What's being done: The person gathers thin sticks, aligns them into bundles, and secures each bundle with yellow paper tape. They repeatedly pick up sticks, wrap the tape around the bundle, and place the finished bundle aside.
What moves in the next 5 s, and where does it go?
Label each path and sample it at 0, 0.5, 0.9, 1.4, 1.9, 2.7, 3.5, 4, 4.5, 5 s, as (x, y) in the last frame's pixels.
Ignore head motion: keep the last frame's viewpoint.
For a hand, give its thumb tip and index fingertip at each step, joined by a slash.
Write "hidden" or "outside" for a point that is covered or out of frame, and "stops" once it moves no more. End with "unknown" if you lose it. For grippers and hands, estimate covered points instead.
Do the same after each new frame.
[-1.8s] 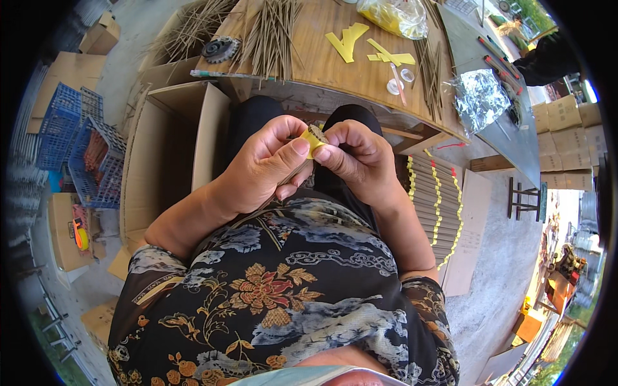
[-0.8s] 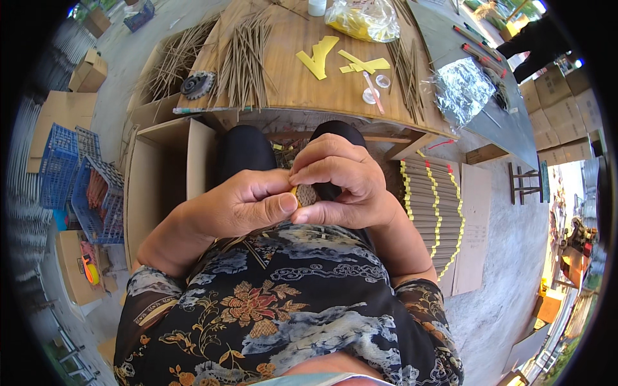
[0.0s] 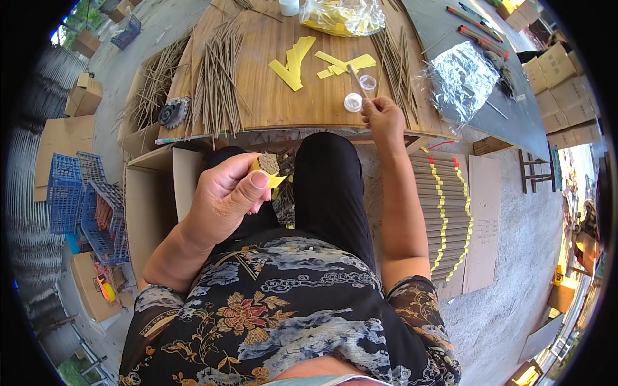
stick bundle with yellow paper bands: (261, 176) (269, 172) (256, 168) (221, 195) (222, 201) (196, 179) (181, 223) (171, 230) stops
pink glue spatula: (360, 85) (366, 106) (360, 102) (369, 107) (360, 103) (362, 96) (204, 144) (188, 178) (177, 167) (193, 157)
left hand: (262, 173)/(275, 175) (272, 169)/(281, 177) (259, 162)/(270, 169) (232, 148)/(251, 150) (234, 155)/(254, 156) (170, 110)/(210, 114) (138, 147)/(173, 142) (119, 151)/(158, 152) (127, 160)/(159, 160) (120, 157)/(160, 159)
right hand: (364, 100)/(363, 110) (373, 111)/(375, 109) (371, 104)/(375, 108) (385, 114)/(386, 114) (371, 106)/(375, 108) (393, 115)/(383, 115) (263, 137)/(256, 144) (246, 162)/(240, 167) (243, 156)/(235, 159) (262, 148)/(251, 156)

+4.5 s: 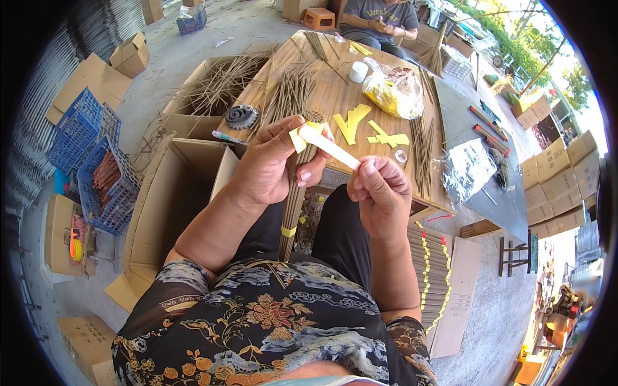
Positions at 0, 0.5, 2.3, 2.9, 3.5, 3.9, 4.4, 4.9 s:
stick bundle with yellow paper bands: (295, 193) (293, 191) (335, 178) (340, 209) (326, 217) (318, 216) (308, 181) (313, 165)
pink glue spatula: (333, 150) (345, 150) (386, 161) stops
left hand: (292, 122)/(323, 138) (286, 116)/(320, 137) (356, 136)/(359, 146) (369, 168)/(379, 175) (345, 167)/(370, 188) (336, 160)/(369, 175) (305, 99)/(345, 122) (331, 92)/(333, 88)
right hand: (369, 165)/(360, 165) (379, 166)/(369, 168) (390, 174)/(393, 170) (365, 185)/(366, 157) (358, 195)/(359, 165) (358, 184)/(355, 157) (307, 206)/(295, 184) (304, 185)/(315, 176)

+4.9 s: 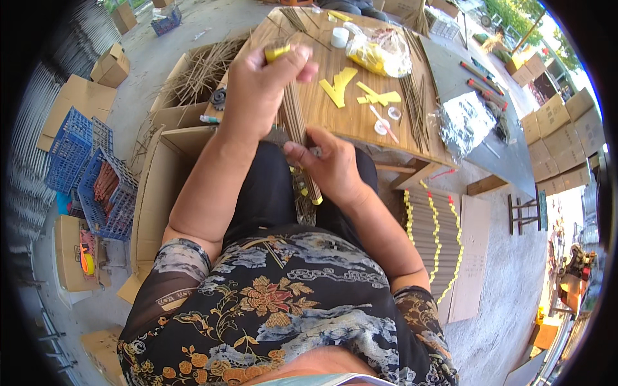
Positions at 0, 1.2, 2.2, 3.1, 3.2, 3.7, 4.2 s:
stick bundle with yellow paper bands: (296, 125) (413, 237) hidden hidden hidden hidden hidden
left hand: (299, 47)/(304, 46) (341, 158)/(338, 155) (400, 233)/(394, 230) (366, 210)/(366, 212) (364, 208)/(363, 210) (351, 202)/(352, 205) (257, 164)/(260, 157)
right hand: (292, 149)/(302, 139) (433, 231)/(431, 235) (303, 197)/(275, 173) (205, 210)/(209, 204) (205, 209)/(207, 203) (191, 216)/(186, 209) (285, 93)/(301, 91)

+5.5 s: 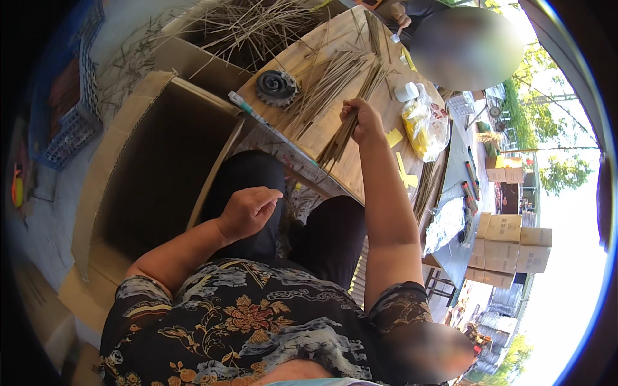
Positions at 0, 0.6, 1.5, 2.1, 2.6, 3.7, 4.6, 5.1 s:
large bunch of loose brown sticks: (350, 121) (362, 166) (403, 113) (407, 150) (404, 236) (395, 245) (357, 204) (356, 201)
left hand: (276, 201)/(278, 194) (400, 129)/(400, 119) (433, 132)/(430, 123) (437, 156)/(429, 153) (450, 207)/(444, 203) (421, 239)/(411, 234) (379, 193)/(372, 200) (376, 186)/(372, 198)
right hand: (349, 99)/(350, 101) (351, 189)/(351, 183) (356, 135)/(361, 120) (361, 202)/(359, 205) (372, 256)/(367, 255) (450, 217)/(463, 198) (388, 151)/(390, 148) (475, 131)/(477, 127)

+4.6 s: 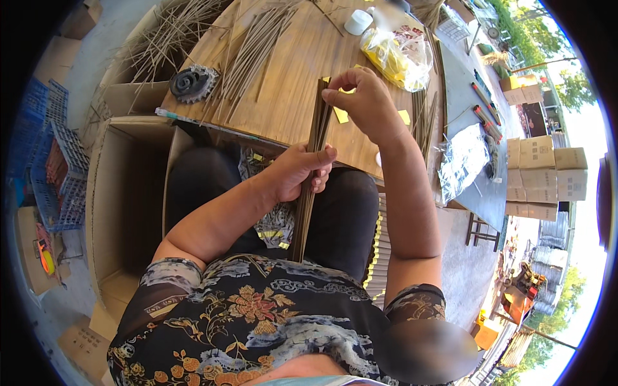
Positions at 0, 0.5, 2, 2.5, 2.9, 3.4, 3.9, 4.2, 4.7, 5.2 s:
large bunch of loose brown sticks: (311, 169) (306, 166) (213, 91) (213, 89) (222, 93) (264, 91) (241, 95) (236, 93) (248, 76) (303, 26)
left hand: (334, 148)/(331, 158) (324, 140)/(329, 156) (199, 40)/(204, 45) (203, 39)/(208, 46) (211, 42)/(216, 49) (257, 45)/(268, 56) (236, 42)/(243, 45) (233, 45)/(235, 48) (253, 36)/(256, 34) (339, 50)/(331, 35)
right hand: (328, 93)/(335, 89) (442, 29)/(444, 24) (253, 64)/(273, 64) (253, 63)/(263, 69) (272, 53)/(276, 60) (282, 84)/(293, 94) (265, 92)/(278, 103) (272, 113)/(285, 113) (277, 106)/(279, 104) (275, 87)/(296, 49)

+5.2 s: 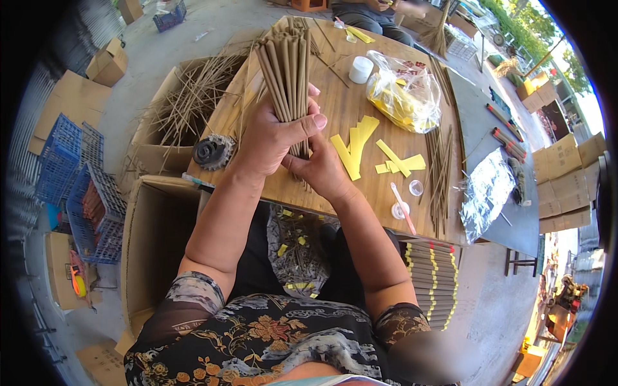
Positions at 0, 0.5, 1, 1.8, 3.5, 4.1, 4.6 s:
large bunch of loose brown sticks: (291, 96) (286, 94) (289, 100) (281, 171) (282, 177) stops
left hand: (322, 119)/(314, 103) (327, 117)/(320, 103) (327, 116)/(319, 109) (267, 109)/(270, 118) (276, 118)/(277, 127) stops
right hand: (279, 157)/(294, 117) (279, 155)/(288, 129) (280, 154)/(286, 135) (277, 195)/(283, 203) (274, 202)/(284, 211) stops

